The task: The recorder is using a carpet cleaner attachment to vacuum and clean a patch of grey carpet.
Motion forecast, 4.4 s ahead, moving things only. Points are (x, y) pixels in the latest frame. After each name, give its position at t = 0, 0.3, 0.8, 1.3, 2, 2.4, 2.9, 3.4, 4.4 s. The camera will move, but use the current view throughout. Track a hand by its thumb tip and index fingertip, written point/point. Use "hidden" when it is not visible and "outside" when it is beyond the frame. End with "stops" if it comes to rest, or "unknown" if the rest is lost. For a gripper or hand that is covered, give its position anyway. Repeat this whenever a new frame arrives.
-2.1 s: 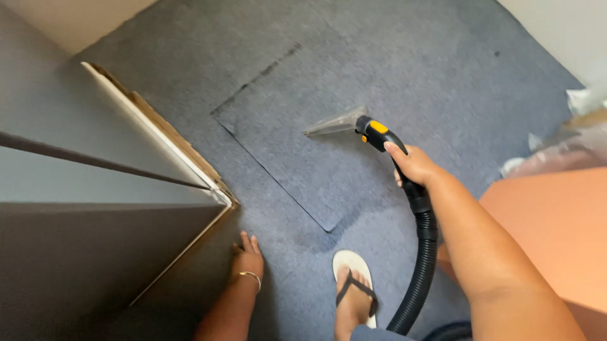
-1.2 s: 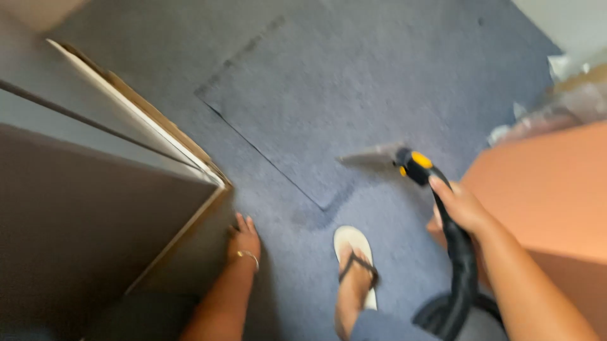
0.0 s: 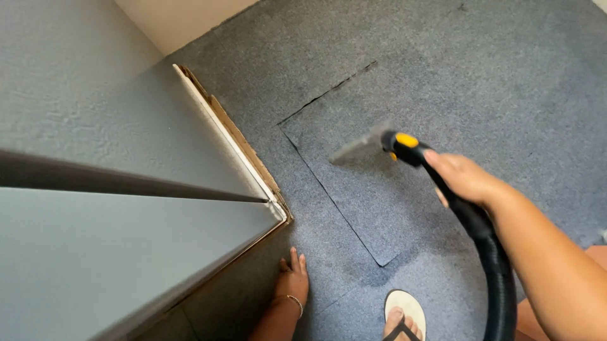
carpet cleaner attachment with clear nozzle and black hose: (407, 149) (374, 135) (395, 154) (485, 266) (538, 337) (528, 340) outside (602, 238) outside
left hand: (295, 275)/(302, 255) (295, 272)/(300, 252) (297, 273)/(302, 253) (302, 275)/(308, 255) (301, 279)/(306, 259) (303, 280)/(307, 259) (308, 310)/(297, 265) (295, 256)/(285, 258) (295, 287)/(293, 261)
right hand: (424, 154)/(427, 177) (388, 142)/(393, 167) (410, 164)/(412, 184) (507, 286)/(505, 310) outside outside outside outside/(586, 267) outside/(577, 312)

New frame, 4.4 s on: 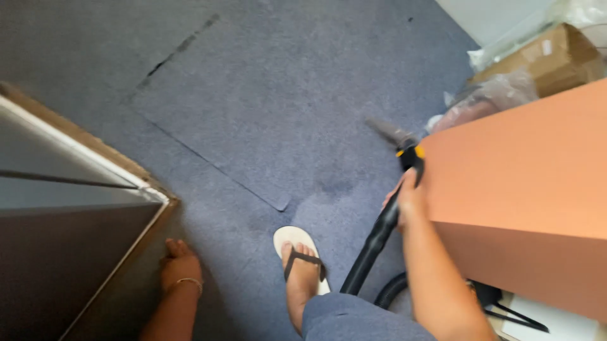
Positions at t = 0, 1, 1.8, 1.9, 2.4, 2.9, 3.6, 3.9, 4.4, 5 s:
carpet cleaner attachment with clear nozzle and black hose: (413, 159) (424, 171) (393, 239) (392, 246) (389, 221) (405, 86) (405, 99) (405, 100) (407, 111) (405, 122)
left hand: (189, 263)/(178, 240) (192, 256)/(183, 238) (185, 258)/(175, 241) (187, 258)/(175, 243) (186, 253)/(174, 237) (190, 250)/(182, 232) (188, 240)/(170, 234) (193, 247)/(181, 230) (194, 255)/(181, 235) (191, 247)/(173, 236)
right hand: (413, 168)/(399, 183) (430, 184)/(416, 201) (400, 272)/(391, 289) (399, 279)/(389, 296) (391, 247)/(384, 261) (414, 88)/(405, 117) (427, 101)/(402, 128) (421, 109)/(400, 127) (424, 122)/(402, 145) (424, 132)/(403, 157)

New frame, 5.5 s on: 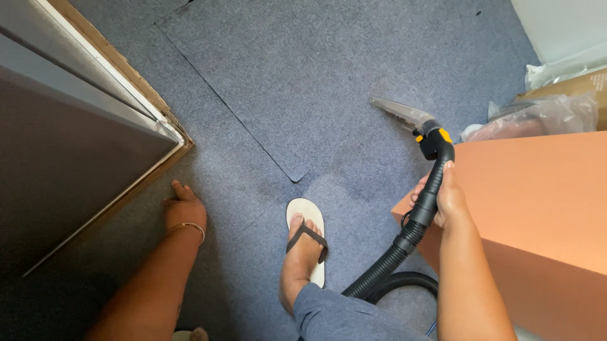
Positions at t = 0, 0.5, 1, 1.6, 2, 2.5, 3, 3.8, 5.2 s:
carpet cleaner attachment with clear nozzle and black hose: (437, 144) (427, 170) (406, 214) (426, 113) (431, 72) (429, 78) (418, 110) (393, 176) (386, 77)
left hand: (189, 210)/(180, 183) (188, 198)/(172, 188) (180, 209)/(175, 185) (189, 206)/(185, 185) (190, 195)/(172, 184) (187, 196)/(170, 182) (183, 200)/(169, 185) (185, 208)/(181, 187) (181, 206)/(170, 186)
right hand: (453, 162)/(425, 180) (442, 192)/(414, 209) (418, 246)/(392, 259) (440, 131)/(414, 154) (448, 72)/(420, 102) (446, 84)/(419, 115) (435, 124)/(408, 150) (406, 204)/(384, 223) (401, 89)/(384, 121)

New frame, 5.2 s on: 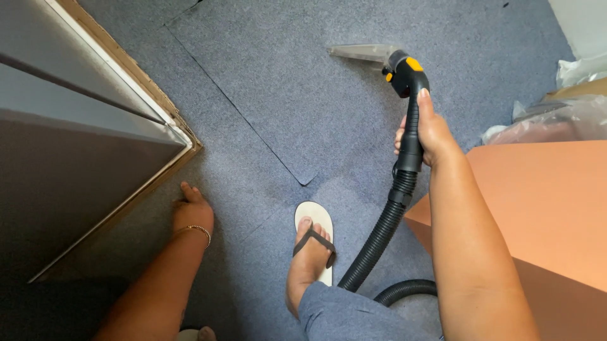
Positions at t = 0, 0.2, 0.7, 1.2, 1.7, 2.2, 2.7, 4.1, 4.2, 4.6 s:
carpet cleaner attachment with clear nozzle and black hose: (409, 76) (408, 85) (409, 100) (415, 129) (410, 161) (411, 208) (405, 235) (379, 91) (382, 101) (388, 134)
left hand: (196, 205)/(186, 184) (194, 208)/(189, 186) (195, 207)/(183, 186) (194, 210)/(188, 185) (185, 188)/(182, 208) (196, 226)/(184, 182) (200, 227)/(188, 182) (189, 207)/(185, 186) (189, 206)/(185, 184) (197, 218)/(184, 174)
right hand: (426, 89)/(405, 123) (426, 100)/(405, 133) (427, 115)/(407, 148) (434, 147)/(414, 177) (431, 185)/(412, 211) (429, 239)/(410, 259) (418, 273)/(398, 287) (399, 111)/(387, 143) (401, 121)/(389, 152) (406, 160)/(392, 186)

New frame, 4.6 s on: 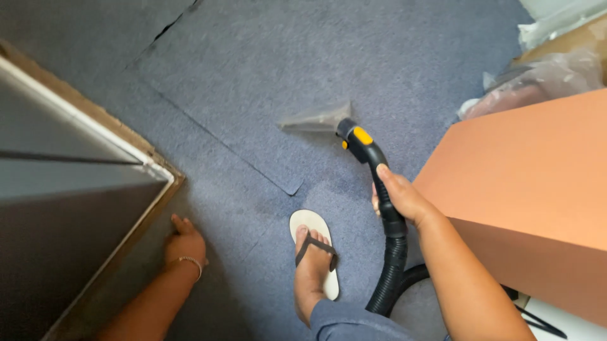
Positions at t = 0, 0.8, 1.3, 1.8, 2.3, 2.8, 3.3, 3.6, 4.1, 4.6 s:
carpet cleaner attachment with clear nozzle and black hose: (361, 144) (352, 158) (368, 51) outside (367, 6) (370, 26) (372, 5) outside outside outside
left hand: (203, 255)/(183, 217) (211, 268)/(193, 235) (253, 190)/(228, 170) (250, 196)/(228, 176) (254, 216)/(232, 199) (256, 201)/(231, 188) (253, 182)/(225, 172) (253, 179)/(225, 168) (255, 178)/(228, 166) (257, 175)/(229, 163)
right hand: (382, 165)/(376, 191) (356, 180)/(362, 187) (365, 58)/(373, 75) outside/(377, 4) outside/(381, 16) (367, 34)/(376, 53) (371, 9)/(380, 26) outside outside outside

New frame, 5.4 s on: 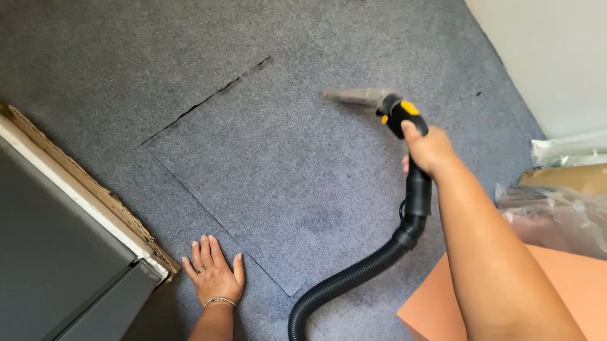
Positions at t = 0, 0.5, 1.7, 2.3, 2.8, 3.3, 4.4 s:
carpet cleaner attachment with clear nozzle and black hose: (404, 117) (417, 215) (423, 184) (455, 188) (415, 239) (370, 320) (349, 289)
left hand: (239, 256)/(209, 238) (236, 258)/(206, 239) (246, 266)/(218, 244) outside outside outside (356, 321)/(364, 315)
right hand: (404, 123)/(412, 138) (421, 232)/(424, 251) (420, 194)/(419, 216) (455, 188)/(463, 218) (407, 258)/(408, 269) outside (367, 338)/outside

